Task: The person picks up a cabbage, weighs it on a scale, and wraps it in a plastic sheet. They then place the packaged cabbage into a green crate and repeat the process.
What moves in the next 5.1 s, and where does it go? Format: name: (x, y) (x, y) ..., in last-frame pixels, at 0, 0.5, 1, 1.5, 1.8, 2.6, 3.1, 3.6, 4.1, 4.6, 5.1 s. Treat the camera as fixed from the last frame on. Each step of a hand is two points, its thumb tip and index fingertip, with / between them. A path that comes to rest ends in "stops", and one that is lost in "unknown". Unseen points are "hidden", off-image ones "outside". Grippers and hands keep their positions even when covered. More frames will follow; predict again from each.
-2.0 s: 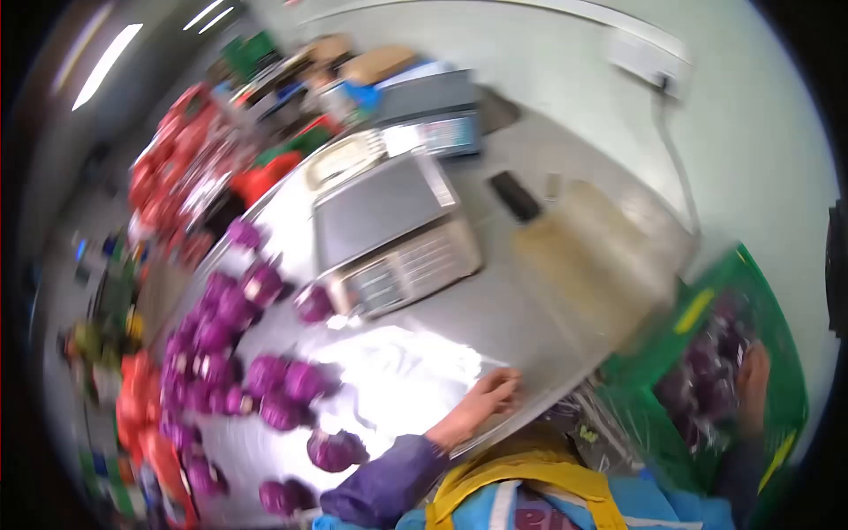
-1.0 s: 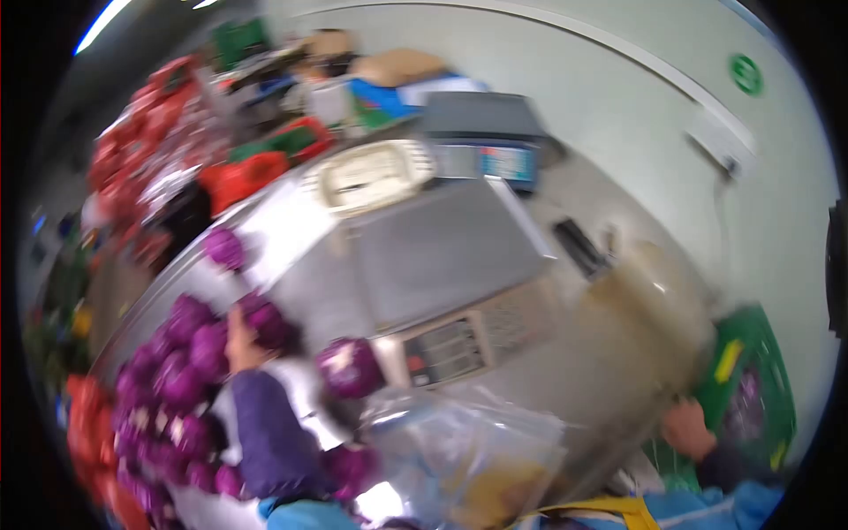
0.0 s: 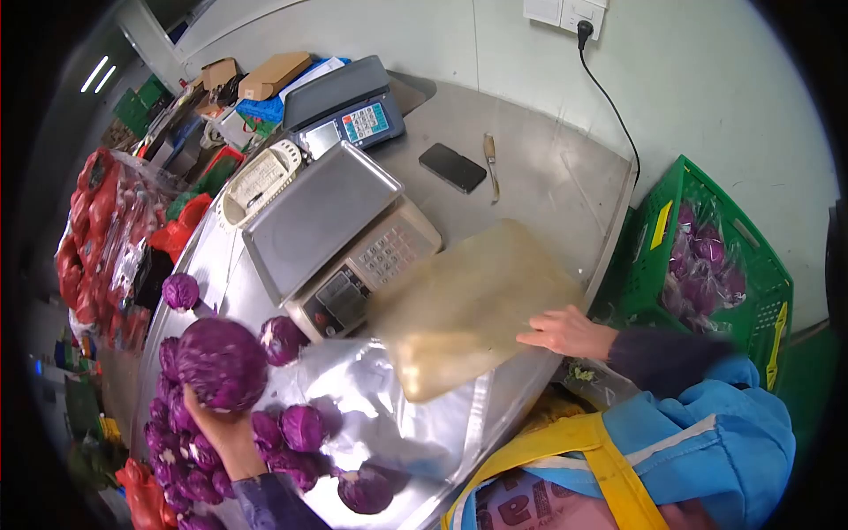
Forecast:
purple cabbage: (221, 363) (458, 331) (464, 326) (464, 326) (469, 322) (544, 333) (540, 350) (547, 352) (554, 351) (557, 361) (555, 334)
yellowish translucent plastic sheet: (474, 307) (483, 319) (483, 319) (468, 322) (462, 321) (519, 363) (510, 367) (523, 370) (531, 362) (533, 368) (524, 337)
clear plastic bag: hidden hidden hidden hidden hidden (398, 404) (398, 404) (406, 399) (409, 400) (450, 334) (472, 300)
left hand: (185, 383)/(200, 363) (441, 335)/(412, 323) (409, 369)/(369, 370) (405, 371)/(408, 372) (420, 353)/(434, 340) (553, 364)/(522, 354) (562, 380)/(536, 371) (451, 428)/(441, 421) (419, 397)/(415, 394) (474, 345)/(472, 340) (543, 330)/(549, 311)
right hand: (542, 336)/(528, 331) (612, 395)/(608, 388) (538, 256)/(540, 236) (518, 251)/(504, 237) (507, 294)/(483, 262) (566, 351)/(539, 289) (566, 375)/(533, 311) (572, 382)/(548, 310) (580, 383)/(563, 311) (588, 390)/(562, 329) (562, 358)/(550, 295)

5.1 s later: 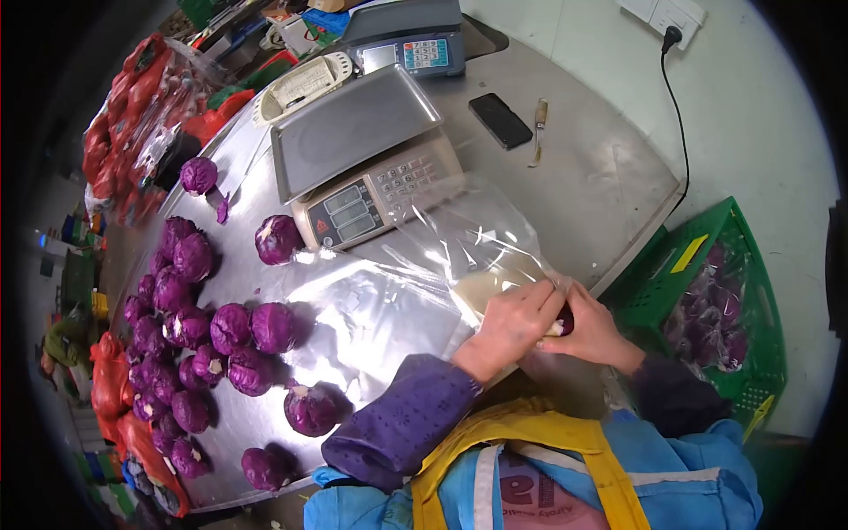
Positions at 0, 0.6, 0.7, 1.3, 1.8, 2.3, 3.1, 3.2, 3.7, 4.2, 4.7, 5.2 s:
purple cabbage: (546, 315) (512, 284) (508, 292) (510, 285) (511, 279) (518, 302) (536, 272) (527, 260) (500, 215) (475, 264) stops
yellowish translucent plastic sheet: (510, 302) (506, 308) (494, 306) (493, 300) (490, 297) (502, 326) (555, 220) (608, 146) (664, 141) (608, 167) stops
clear plastic bag: (470, 245) (479, 232) (478, 230) (491, 252) (492, 255) (507, 307) (537, 294) (532, 279) (509, 272) (468, 292) (480, 294) (484, 296)
left hand: (535, 306)/(547, 288) (471, 324)/(467, 310) (464, 323)/(459, 308) (451, 296)/(453, 303) (454, 303)/(463, 307) (473, 382)/(469, 384) (510, 233)/(519, 251) (504, 195)/(512, 212) (476, 334)/(479, 345) (455, 368)/(466, 372) (459, 368)/(470, 369) (449, 360)/(458, 363)
right hand: (545, 343)/(555, 273) (511, 309)/(538, 249) (515, 312)/(537, 257) (543, 297)/(539, 296) (548, 274)/(550, 259) (548, 382)/(545, 379) (604, 264)/(602, 249) (718, 203)/(709, 192) (554, 220)/(558, 167) (472, 377)/(475, 363) (550, 408)/(549, 401) (551, 349)/(531, 330)

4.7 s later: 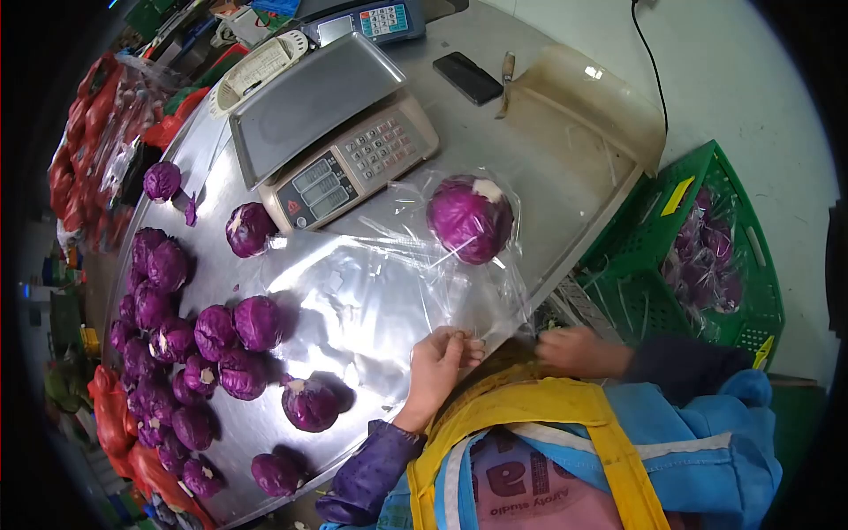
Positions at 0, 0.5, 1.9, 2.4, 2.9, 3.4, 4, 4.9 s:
purple cabbage: (470, 219) (470, 219) (470, 219) (506, 214) (522, 196) (515, 214) (506, 262) (557, 269)
clear plastic bag: (472, 252) (474, 254) (471, 251) (473, 256) (481, 237) (493, 228) (491, 274) (506, 268)
left hand: (460, 334)/(470, 335) (449, 327)/(458, 330) (413, 308)/(426, 316) (372, 312)/(385, 319) (357, 295)/(350, 272) (405, 260)/(420, 274) (433, 292)/(442, 302) (457, 235)/(451, 233)
right hand: (557, 365)/(556, 358) (552, 303)/(529, 285) (511, 309)/(491, 307) (555, 275)/(554, 272) (574, 229)/(576, 232) (578, 233)/(578, 238) (537, 251)/(548, 263) (572, 244)/(546, 223)

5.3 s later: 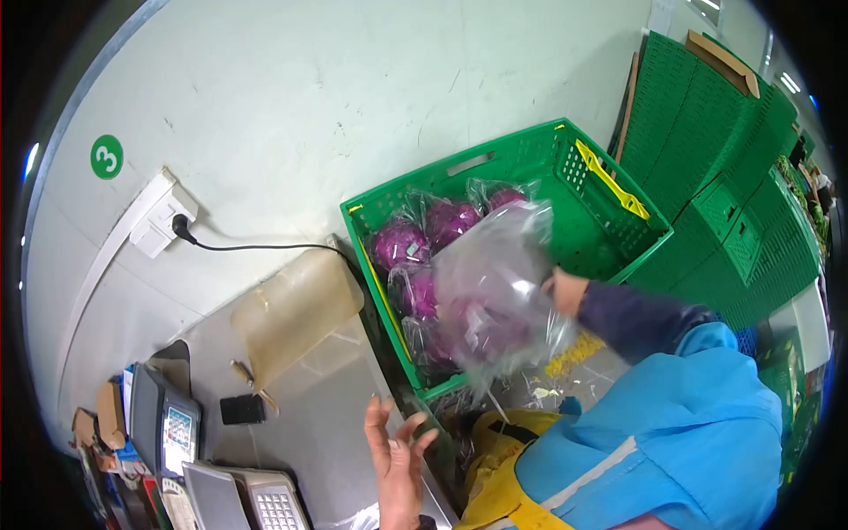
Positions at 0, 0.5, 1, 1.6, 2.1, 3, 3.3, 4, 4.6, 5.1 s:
purple cabbage: (482, 326) (532, 243) hidden hidden hidden hidden hidden hidden hidden hidden
purple cabbage: hidden hidden hidden hidden hidden hidden hidden outside outside (353, 521)
yellowish translucent plastic sheet: (297, 315) (297, 315) (297, 315) (297, 315) (297, 315) (297, 315) (297, 315) (252, 399) outside outside
clear plastic bag: (496, 294) (529, 240) hidden hidden hidden hidden hidden hidden hidden hidden
left hand: (389, 441)/(381, 405) (386, 452)/(384, 441) (401, 456)/(400, 443) outside outside unknown
right hand: (526, 292)/(505, 257) (546, 222)/(538, 237) (547, 238)/(534, 216) (434, 222)/(430, 195) (342, 375)/(331, 362) (347, 368)/(324, 363) (340, 431)/(317, 420) (284, 427)/(280, 428) outside (355, 486)/(329, 452)

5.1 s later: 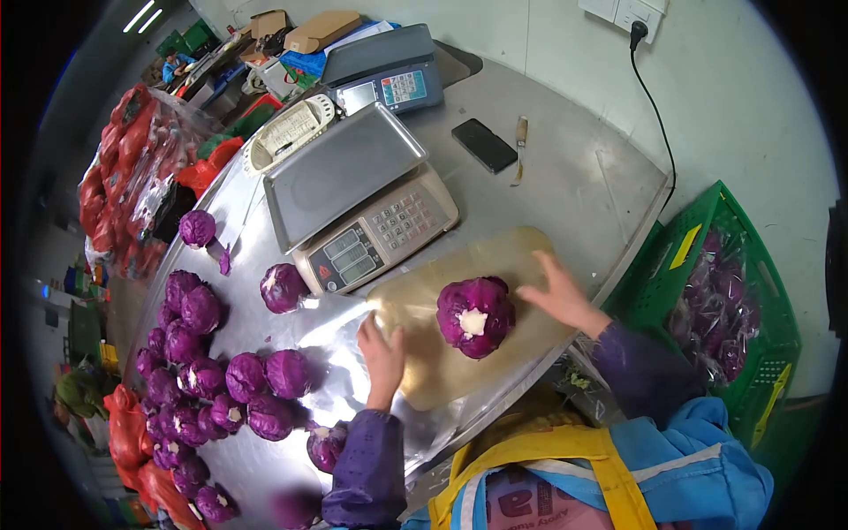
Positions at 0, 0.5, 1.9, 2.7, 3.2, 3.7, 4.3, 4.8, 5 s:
purple cabbage: (476, 315) (476, 315) (538, 336) (554, 335) (544, 354) (546, 327) (514, 320) (508, 324) (516, 353)
yellowish translucent plastic sheet: (470, 315) (476, 313) (528, 346) (546, 334) (541, 356) (540, 326) (511, 326) (505, 332) (519, 356)
clear plastic bag: hidden hidden (404, 360) (422, 342) (450, 310) (470, 245) (463, 252) (475, 262) (500, 292)
left hand: (406, 331)/(375, 316) (393, 342)/(396, 339) (468, 397)/(451, 372) (445, 323)/(443, 317) (469, 315)/(465, 309) (519, 326)/(523, 304) (468, 334)/(466, 330) (458, 336)/(458, 338) (468, 365)/(466, 366)
right hand: (520, 298)/(536, 257) (556, 270)/(545, 260) (549, 363)/(549, 289) (570, 363)/(572, 290) (567, 379)/(549, 312) (552, 349)/(562, 287) (532, 306)/(545, 262) (532, 287)/(533, 288) (557, 333)/(559, 330)

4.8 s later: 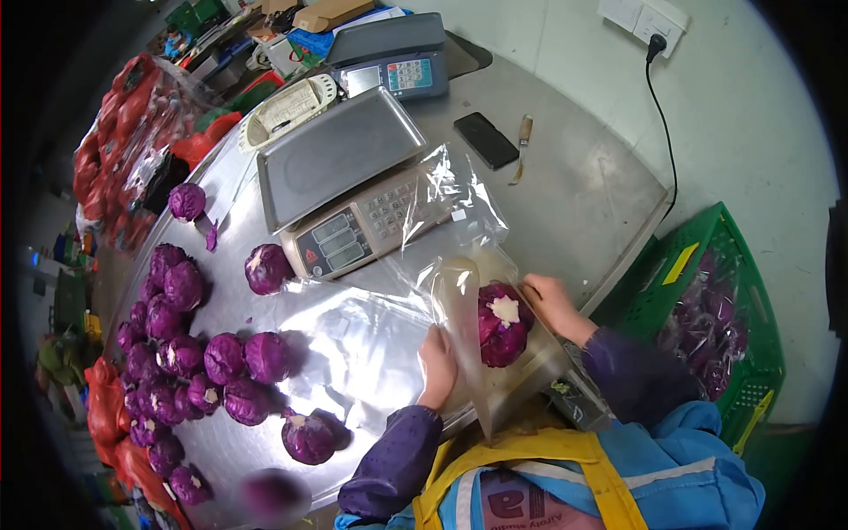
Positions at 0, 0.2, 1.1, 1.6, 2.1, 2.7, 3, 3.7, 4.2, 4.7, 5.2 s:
purple cabbage: (496, 325) (502, 355) (518, 332) (517, 284) (479, 254) (484, 280) (484, 280) (488, 295) (483, 307) stops
yellowish translucent plastic sheet: (490, 331) (503, 357) (553, 299) (701, 160) (604, 182) stops
clear plastic bag: (466, 258) (489, 291) (522, 342) (541, 281) (492, 304) (478, 311) (476, 310) (479, 323) (474, 321) (477, 305) (487, 310)
left hand: (443, 333)/(443, 334) (451, 364)/(449, 365) (497, 294)/(505, 318) (522, 206)/(529, 233) (471, 388)/(479, 390) (459, 387)/(474, 391) (461, 391)/(473, 394) (446, 388)/(459, 395) (427, 383)/(442, 389) (397, 334)/(407, 326) (472, 306)/(465, 282)
right hand: (523, 290)/(524, 290) (544, 338)/(547, 336) (594, 333)/(598, 303) (823, 214)/(819, 197) (518, 290)/(510, 248) (474, 408)/(481, 398) (567, 429)/(567, 424) (552, 370)/(545, 364) (526, 384)/(522, 380) (548, 334)/(548, 340) (517, 312)/(526, 316)

